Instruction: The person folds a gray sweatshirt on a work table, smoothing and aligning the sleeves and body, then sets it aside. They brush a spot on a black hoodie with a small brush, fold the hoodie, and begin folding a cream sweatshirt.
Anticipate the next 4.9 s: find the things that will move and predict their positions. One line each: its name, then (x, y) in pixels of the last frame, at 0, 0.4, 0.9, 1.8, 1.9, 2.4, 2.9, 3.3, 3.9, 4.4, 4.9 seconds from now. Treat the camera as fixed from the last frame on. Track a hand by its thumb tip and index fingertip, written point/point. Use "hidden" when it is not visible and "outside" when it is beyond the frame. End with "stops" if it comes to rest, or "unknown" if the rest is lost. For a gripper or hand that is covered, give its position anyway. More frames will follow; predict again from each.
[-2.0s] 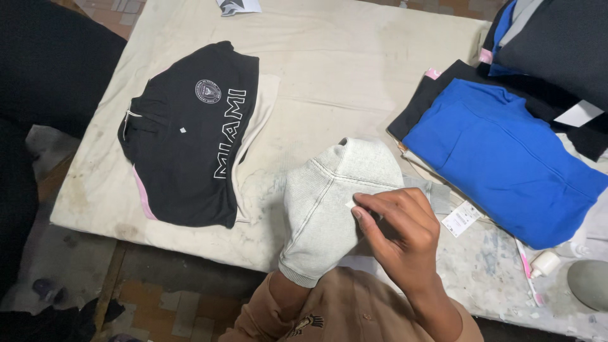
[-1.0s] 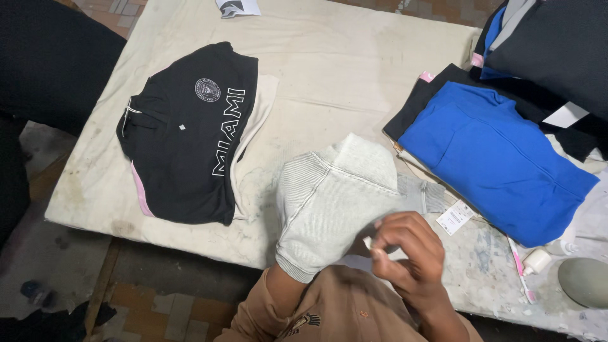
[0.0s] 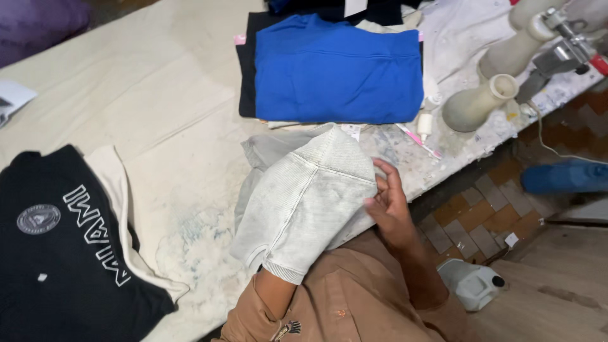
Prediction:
gray printed sweatshirt: (304, 198) (283, 182) (304, 192) (302, 181) (301, 182) (286, 181) (286, 186) (242, 122) (285, 145) (286, 131) (255, 150)
open off-white plastic bottle: (475, 105) (475, 105) (475, 105) (475, 105) (475, 105) (475, 105) (475, 105) (475, 105) (475, 105) (466, 99) (341, 199)
left hand: (345, 199)/(342, 172) (295, 163)/(282, 141) (332, 162)/(316, 145) (327, 151)/(313, 136) (325, 151)/(311, 136) (303, 152)/(290, 140) (296, 160)/(284, 150) (234, 91)/(218, 79) (329, 122)/(322, 117) (327, 83)/(317, 81) (246, 113)/(230, 115)
right hand: (367, 192)/(373, 167) (415, 159)/(415, 151) (334, 213)/(331, 199) (332, 177)/(333, 144) (329, 174)/(333, 138) (337, 178)/(332, 178) (324, 166)/(324, 145) (284, 21)/(289, 22) (470, 122)/(509, 110) (469, 95)/(502, 76) (354, 210)/(352, 175)

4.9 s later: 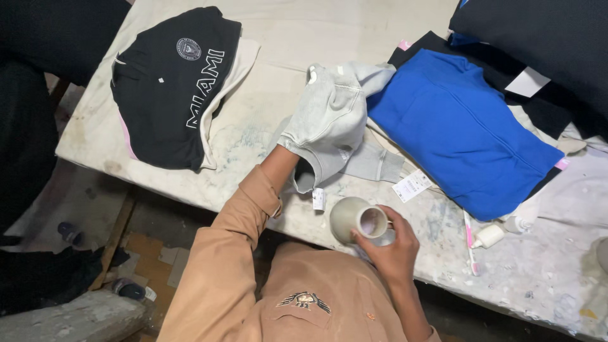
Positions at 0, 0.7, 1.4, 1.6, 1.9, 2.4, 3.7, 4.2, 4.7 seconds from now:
gray printed sweatshirt: (333, 123) (319, 125) (329, 169) (332, 168) (330, 166) (331, 171) (338, 172) (336, 172) (336, 166)
open off-white plastic bottle: (357, 220) (333, 220) hidden hidden hidden hidden hidden hidden hidden
left hand: (351, 94)/(340, 86) (337, 127)/(335, 113) (340, 204)/(343, 186) (332, 221)/(338, 201) (302, 228)/(299, 220) (311, 217)/(313, 225) (339, 147)/(341, 141) (308, 144)/(326, 133) (322, 156)/(335, 152)
right hand: (357, 232)/(381, 208) (361, 167)/(352, 157) (366, 234)/(361, 228) (369, 240)/(362, 229) (352, 231)/(366, 215) (345, 244)/(351, 239) (358, 216)/(363, 226) (360, 215)/(365, 226) (357, 213)/(363, 203)

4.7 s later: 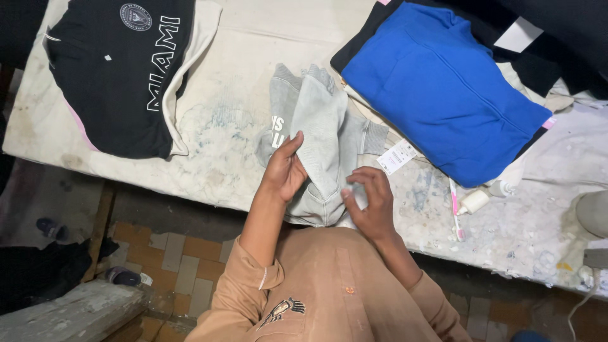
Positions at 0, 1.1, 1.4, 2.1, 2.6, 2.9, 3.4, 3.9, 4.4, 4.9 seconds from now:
gray printed sweatshirt: (315, 143) (311, 137) (308, 139) (308, 139) (318, 138) (322, 124) (335, 128) (323, 127) (323, 132) (321, 133)
metal spray gun with plastic tank: (594, 226) (594, 226) (594, 226) (594, 226) (594, 226) (594, 226) outside outside (424, 307) (436, 322)
left hand: (300, 133)/(314, 127) (336, 215)/(310, 154) (335, 225)/(311, 161) (344, 223)/(335, 168) (339, 211)/(336, 178) (346, 186)/(346, 151) (353, 177)/(347, 143) (354, 180)/(351, 142) (353, 196)/(362, 163) (353, 194)/(362, 160)
right hand: (341, 193)/(347, 182) (319, 228)/(342, 165) (319, 231)/(334, 168) (323, 218)/(328, 177) (348, 223)/(361, 191) (485, 250)/(500, 246) outside (601, 262)/outside (423, 332)/(448, 314) outside/(451, 321)

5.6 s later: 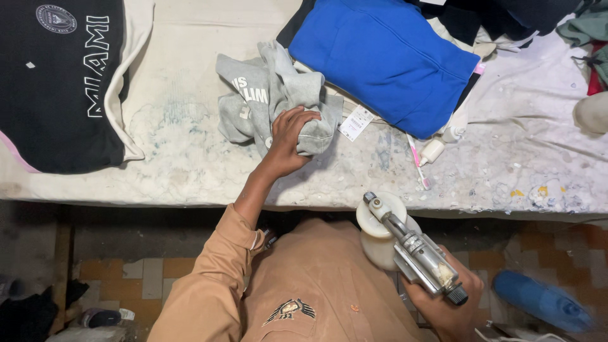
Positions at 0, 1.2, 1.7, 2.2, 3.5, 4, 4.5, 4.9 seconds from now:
metal spray gun with plastic tank: (404, 243) (398, 246) (398, 249) (395, 248) (389, 250) (398, 250) (520, 196) (517, 152)
left hand: (318, 157)/(319, 118) (315, 159)/(318, 118) (315, 160)/(318, 119) (313, 160)/(317, 118) (315, 158)/(316, 117) (317, 157)/(315, 116) (330, 158)/(285, 122) (328, 153)/(284, 129)
right hand: (404, 270)/(420, 247) (392, 273)/(412, 250) (395, 277)/(412, 255) (392, 272)/(410, 253) (382, 270)/(401, 253) (393, 273)/(413, 260) (493, 208)/(528, 212) (502, 162)/(522, 163)

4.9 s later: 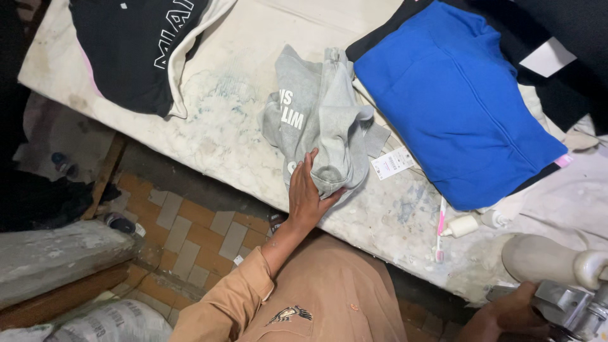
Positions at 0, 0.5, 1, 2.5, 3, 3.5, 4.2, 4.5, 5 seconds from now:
gray printed sweatshirt: (318, 123) (318, 126) (309, 116) (298, 110) (295, 108) (298, 112) (313, 133) (308, 134) (305, 116)
left hand: (344, 191)/(306, 153) (322, 180)/(308, 159) (328, 167)/(320, 163) (308, 182)/(314, 147) (317, 186)/(314, 150) (314, 195)/(315, 154) (287, 177)/(284, 183) (288, 177)/(294, 174) (277, 123)/(291, 113)
right hand: (537, 281)/(561, 293) (505, 282)/(541, 308) (316, 199)/(353, 175) (330, 167)/(332, 158) (323, 163)/(323, 157) (385, 195)/(384, 197) (340, 221)/(355, 208) (339, 208)/(344, 204) (329, 190)/(349, 176)

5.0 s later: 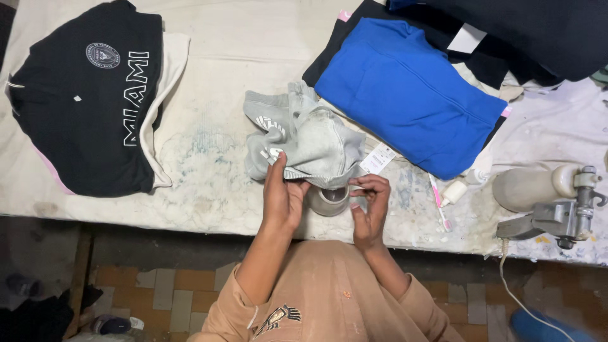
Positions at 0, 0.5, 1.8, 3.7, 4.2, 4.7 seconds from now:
gray printed sweatshirt: (304, 141) (274, 137) (273, 133) (241, 241) (260, 166) (264, 179)
open off-white plastic bottle: (329, 199) (349, 193) hidden hidden (429, 205) (429, 205)
left hand: (281, 155)/(287, 144) (232, 171)/(215, 129) (205, 55)/outside (101, 144)/(68, 134) (203, 218)/(180, 206) (173, 224)/(169, 239)
right hand: (348, 197)/(360, 179) (347, 202)/(376, 180) (335, 84)/(336, 64) (376, 174)/(405, 175) (306, 228)/(329, 217) (326, 236)/(331, 241)

